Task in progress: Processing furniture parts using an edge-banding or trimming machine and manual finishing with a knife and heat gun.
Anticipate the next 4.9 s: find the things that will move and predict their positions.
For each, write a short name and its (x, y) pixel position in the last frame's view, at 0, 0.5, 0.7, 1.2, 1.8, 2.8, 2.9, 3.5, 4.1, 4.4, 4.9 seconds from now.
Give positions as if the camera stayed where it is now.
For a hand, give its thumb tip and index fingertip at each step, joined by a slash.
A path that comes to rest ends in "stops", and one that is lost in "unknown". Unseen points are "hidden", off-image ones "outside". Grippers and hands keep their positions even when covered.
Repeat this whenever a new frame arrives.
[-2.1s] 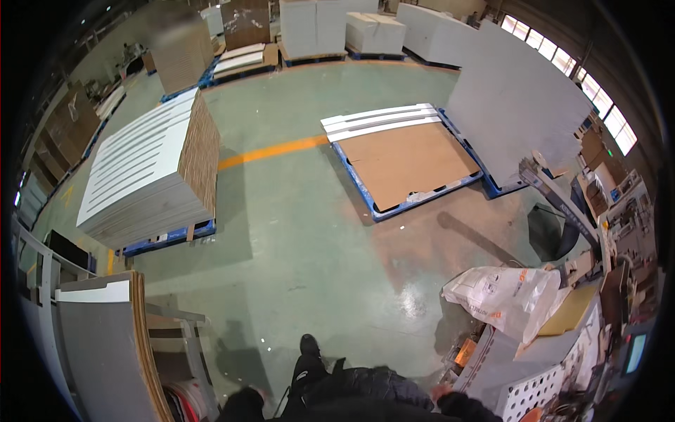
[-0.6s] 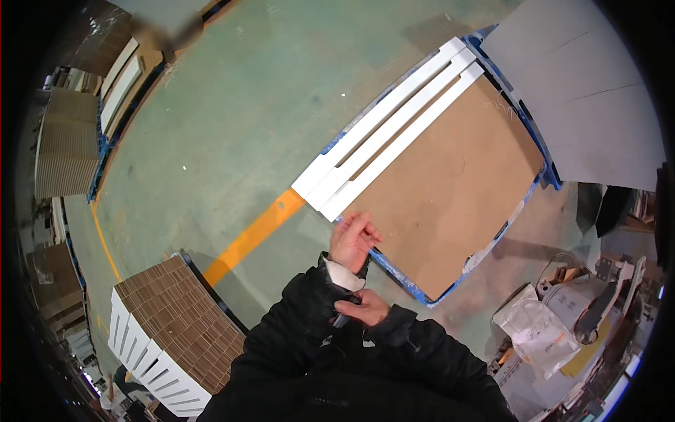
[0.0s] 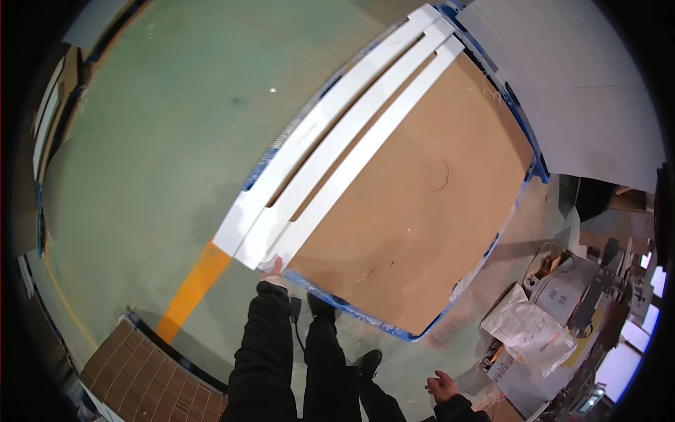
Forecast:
long white notched board: (374, 138) (404, 208) (395, 258) outside outside outside outside outside outside outside outside
left hand: (282, 263)/(266, 271) (335, 400)/(325, 385) outside outside outside/(527, 418) (526, 419)/(538, 411) (527, 418)/(539, 410) (525, 420)/(530, 415) outside stops
right hand: (427, 381)/(435, 372) (421, 354)/(410, 349) (474, 270)/(446, 272) outside outside outside outside outside outside outside outside

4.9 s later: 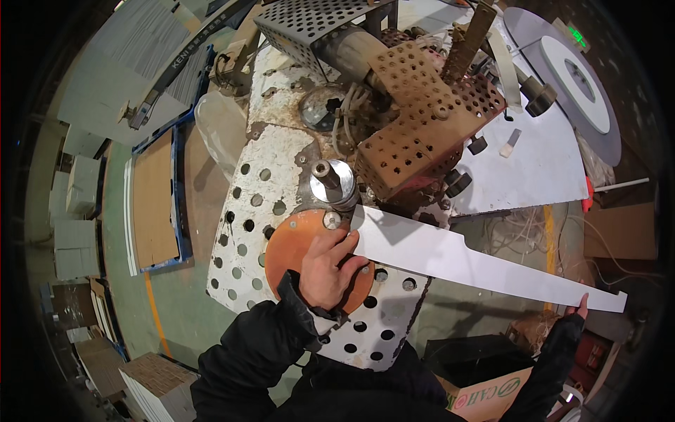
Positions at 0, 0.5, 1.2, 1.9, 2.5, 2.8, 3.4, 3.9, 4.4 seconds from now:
long white notched board: (510, 277) (513, 276) (515, 274) (499, 268) (477, 285) (462, 293) (439, 290) (423, 279) (417, 261)
left hand: (362, 260)/(355, 235) (367, 260)/(357, 235) (374, 260)/(365, 235) (343, 262)/(331, 235) (310, 251)/(304, 223) (296, 243)/(293, 216) (274, 230)/(272, 204) (258, 222)/(255, 196) (247, 214)/(243, 189)
right hand: (587, 291)/(582, 283) (589, 287)/(583, 280) (593, 286)/(588, 278) (585, 275)/(580, 267) (571, 306)/(567, 298) (560, 322)/(557, 313) (547, 329)/(545, 320) (543, 321)/(541, 314) (541, 300)/(541, 294)

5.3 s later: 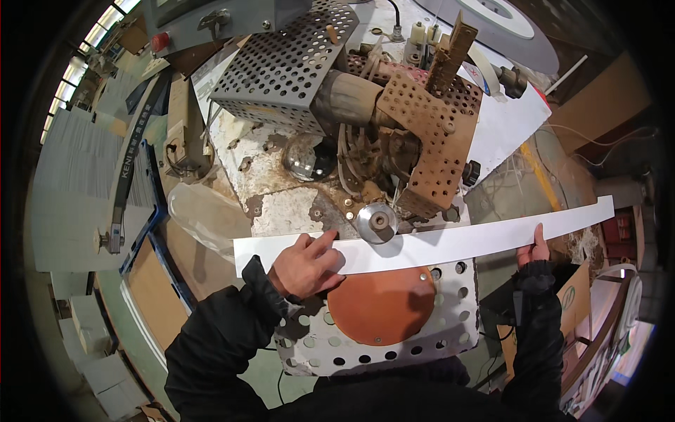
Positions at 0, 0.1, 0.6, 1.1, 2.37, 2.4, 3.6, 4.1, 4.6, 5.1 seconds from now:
long white notched board: (435, 247) (431, 248) (421, 250) (410, 252) (389, 253) (388, 254) (365, 256) (355, 255) (343, 254) (328, 257)
left hand: (334, 278)/(331, 259) (332, 278)/(328, 258) (307, 278)/(306, 260) (332, 279)/(339, 260) (351, 277)/(368, 256) (350, 277)/(367, 256) (352, 275)/(368, 253) (334, 277)/(351, 253) (347, 277)/(363, 252) (328, 278)/(342, 254)
right hand: (539, 224)/(533, 218) (537, 226)/(532, 220) (513, 255)/(526, 248) (494, 260)/(502, 228) (448, 269)/(453, 237) (447, 270)/(451, 238) (477, 267)/(492, 228) (459, 267)/(475, 228) (440, 270)/(456, 229) (487, 258)/(503, 218)

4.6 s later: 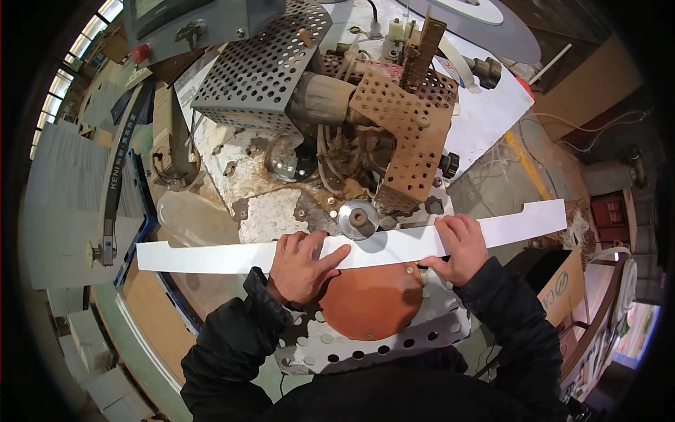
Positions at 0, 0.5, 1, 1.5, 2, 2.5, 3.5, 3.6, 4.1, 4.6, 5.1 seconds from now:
long white notched board: (329, 252) (315, 256) (307, 255) (323, 254) (319, 255) (300, 263) (281, 266) (278, 268) (269, 272) (261, 287) (256, 298)
left hand: (334, 275)/(348, 249) (316, 277)/(328, 252) (345, 274)/(354, 247) (316, 277)/(323, 251) (297, 279)/(308, 254) (328, 278)/(338, 255) (286, 284)/(296, 263) (283, 286)/(292, 264) (264, 292)/(271, 269) (313, 293)/(310, 282) (355, 284)/(344, 272)
right hand: (427, 262)/(440, 222) (474, 248)/(487, 207) (455, 254)/(470, 213) (487, 246)/(502, 209) (498, 233)/(510, 204) (484, 233)/(496, 202) (452, 244)/(466, 213) (449, 245)/(462, 213) (431, 251)/(445, 218) (422, 262)/(436, 229) (406, 266)/(417, 231)

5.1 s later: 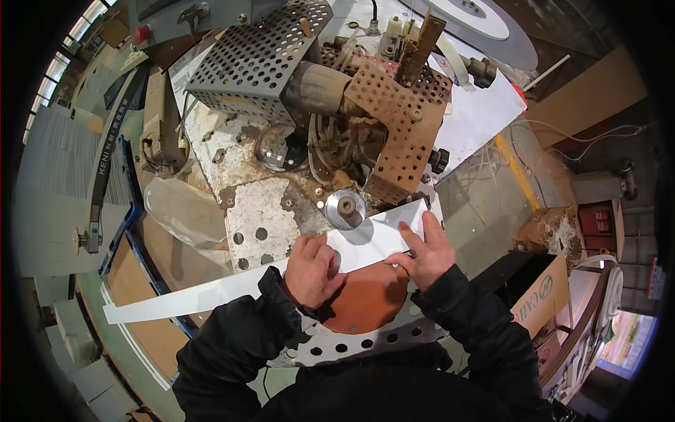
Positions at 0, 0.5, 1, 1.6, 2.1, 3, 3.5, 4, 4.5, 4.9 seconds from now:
long white notched board: (241, 287) (233, 300) (222, 314) (245, 386) outside outside outside outside outside outside
left hand: (341, 277)/(330, 264) (322, 286)/(313, 264) (254, 333)/(223, 284) (246, 390)/(231, 376) outside/(343, 420) outside outside outside unknown
right hand: (392, 260)/(404, 226) (373, 266)/(384, 229) (357, 270)/(367, 234) (347, 323)/(341, 287) outside unknown

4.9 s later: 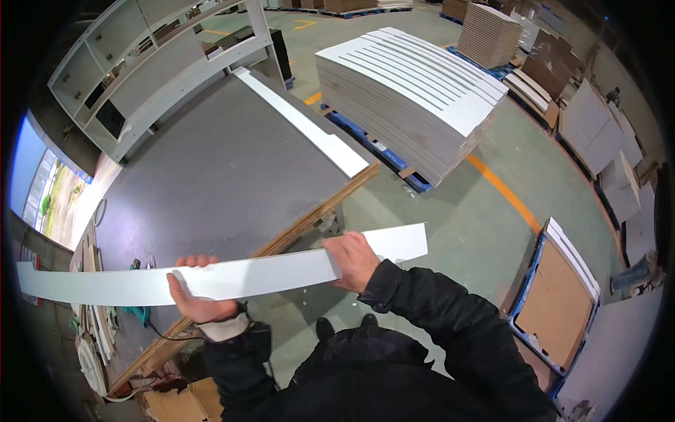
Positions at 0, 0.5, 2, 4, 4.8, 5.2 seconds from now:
long white notched board: (206, 283) (164, 258) (130, 257) (235, 240) stops
scraper knife with green and cream handle: (159, 279) (159, 279) (159, 279) (159, 279) (195, 269) (295, 285)
left hand: (167, 277)/(181, 257) (198, 279)/(199, 229) (164, 275)/(182, 242) (165, 293)/(157, 288) (195, 289)/(184, 279) (276, 313)/(278, 293)
right hand: (338, 277)/(334, 240) (343, 281)/(341, 234) (293, 289)/(297, 245) (309, 288)/(311, 284) (249, 315)/(252, 309) (285, 291)/(299, 277)

